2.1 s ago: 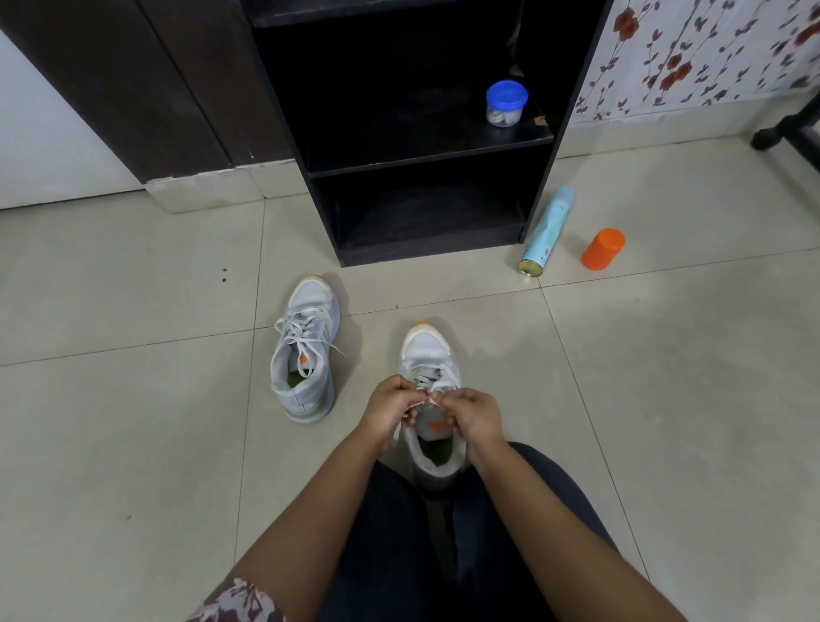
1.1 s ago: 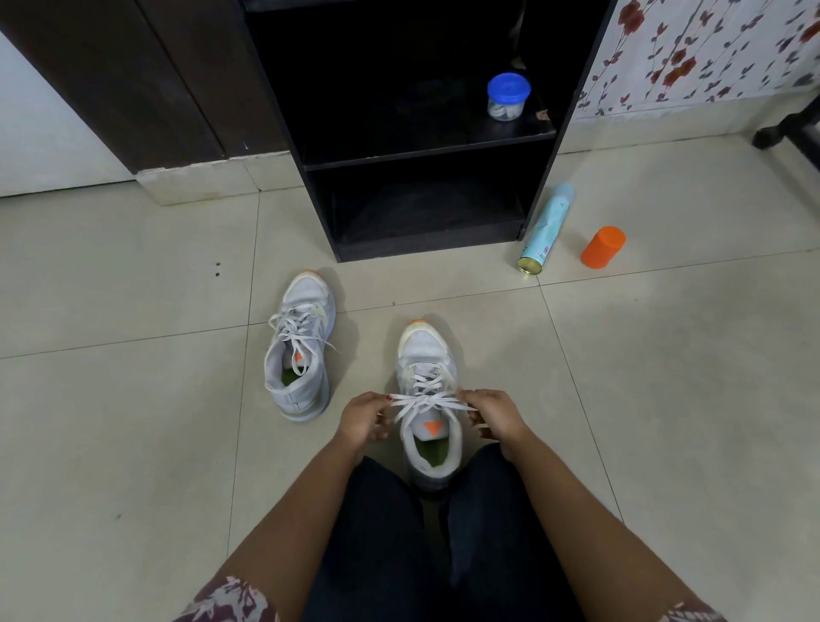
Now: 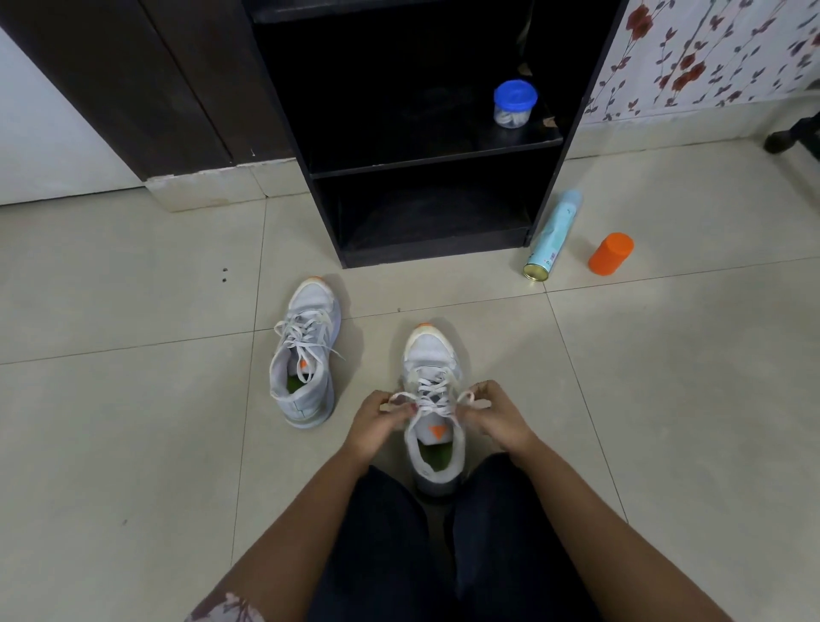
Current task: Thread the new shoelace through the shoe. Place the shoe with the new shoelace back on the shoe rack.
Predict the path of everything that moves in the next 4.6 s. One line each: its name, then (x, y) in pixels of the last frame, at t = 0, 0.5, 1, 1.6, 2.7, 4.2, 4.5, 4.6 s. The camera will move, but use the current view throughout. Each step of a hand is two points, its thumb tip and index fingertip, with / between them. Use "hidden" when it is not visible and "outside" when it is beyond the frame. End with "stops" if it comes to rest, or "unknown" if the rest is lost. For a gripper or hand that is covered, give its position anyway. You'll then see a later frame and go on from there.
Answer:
white sneaker (right foot): (433, 407) (435, 407) (435, 407) (457, 377) (497, 50) outside stops
white sneaker (left foot): (305, 353) (305, 353) (314, 352) (396, 370) (339, 46) outside stops
white shoelace: (434, 398) (435, 397) (433, 393) (458, 360) outside outside stops
small cotton swabs: (532, 282) (532, 282) (532, 282) (532, 282) hidden hidden (559, 276) (554, 267)
left hand: (415, 406)/(405, 406) (420, 433)/(413, 428) (320, 405)/(319, 385) (398, 440)/(386, 395) (371, 206)/(347, 191) (461, 213)/(458, 199) (488, 270)/(493, 262) (491, 263)/(494, 257)
right hand: (448, 406)/(467, 401) (455, 420)/(458, 412) (460, 429)/(468, 435) (463, 403)/(490, 374) (480, 214)/(509, 184) (512, 199)/(502, 210) (547, 275)/(550, 279) (543, 262)/(557, 269)

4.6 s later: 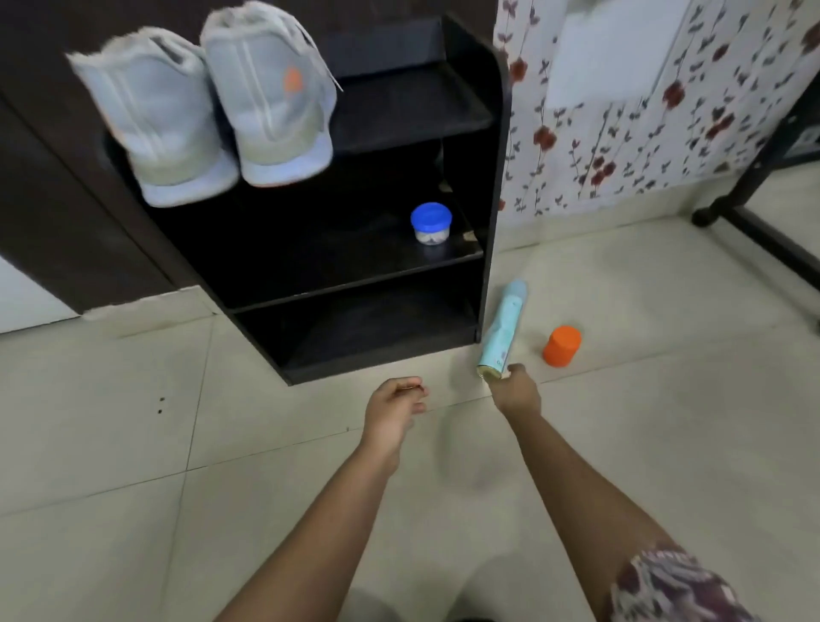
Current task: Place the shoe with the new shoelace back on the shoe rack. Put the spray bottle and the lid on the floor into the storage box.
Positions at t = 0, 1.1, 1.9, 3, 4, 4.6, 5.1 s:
light blue spray can: (502, 330) (476, 386) (476, 228) outside hidden hidden hidden
orange plastic lid: (561, 345) (561, 337) (545, 270) outside hidden hidden hidden
small cotton swabs: (500, 373) hidden (581, 248) outside hidden hidden hidden
left hand: (420, 390)/(424, 382) (480, 387)/(472, 384) (486, 208)/(476, 213) outside unknown
right hand: (487, 369)/(505, 372) (537, 357)/(566, 330) (575, 238)/(562, 249) outside unknown

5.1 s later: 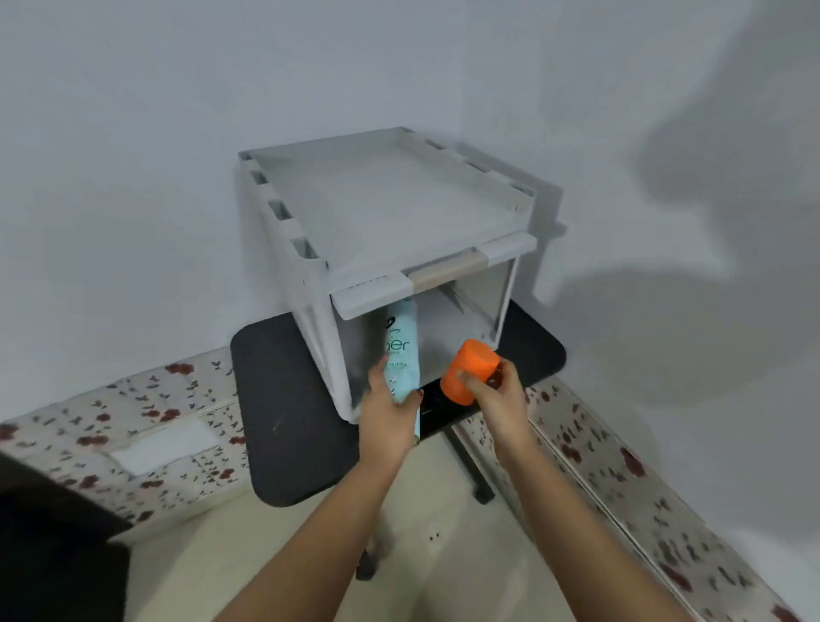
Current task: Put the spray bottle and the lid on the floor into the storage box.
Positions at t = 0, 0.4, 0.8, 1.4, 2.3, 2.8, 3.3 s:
light blue spray can: (401, 359) (365, 332) (357, 336) (376, 362) (376, 362) hidden hidden
orange plastic lid: (469, 371) (458, 353) (462, 333) (452, 308) hidden hidden hidden
white ribbed storage box door: (438, 274) (438, 274) (438, 274) (438, 274) (472, 302) (479, 353) (427, 319)
left hand: (415, 389)/(388, 355) (385, 353)/(358, 332) (398, 372)/(379, 337) (415, 382)/(414, 352) (398, 273)/(400, 257) (404, 325)/(398, 266) (372, 409)/(330, 352)
right hand: (459, 375)/(478, 358) (449, 365)/(465, 336) (455, 345)/(467, 323) (449, 332)/(452, 326) (476, 338)/(464, 312) (500, 435)/(480, 413) (487, 358)/(479, 357)

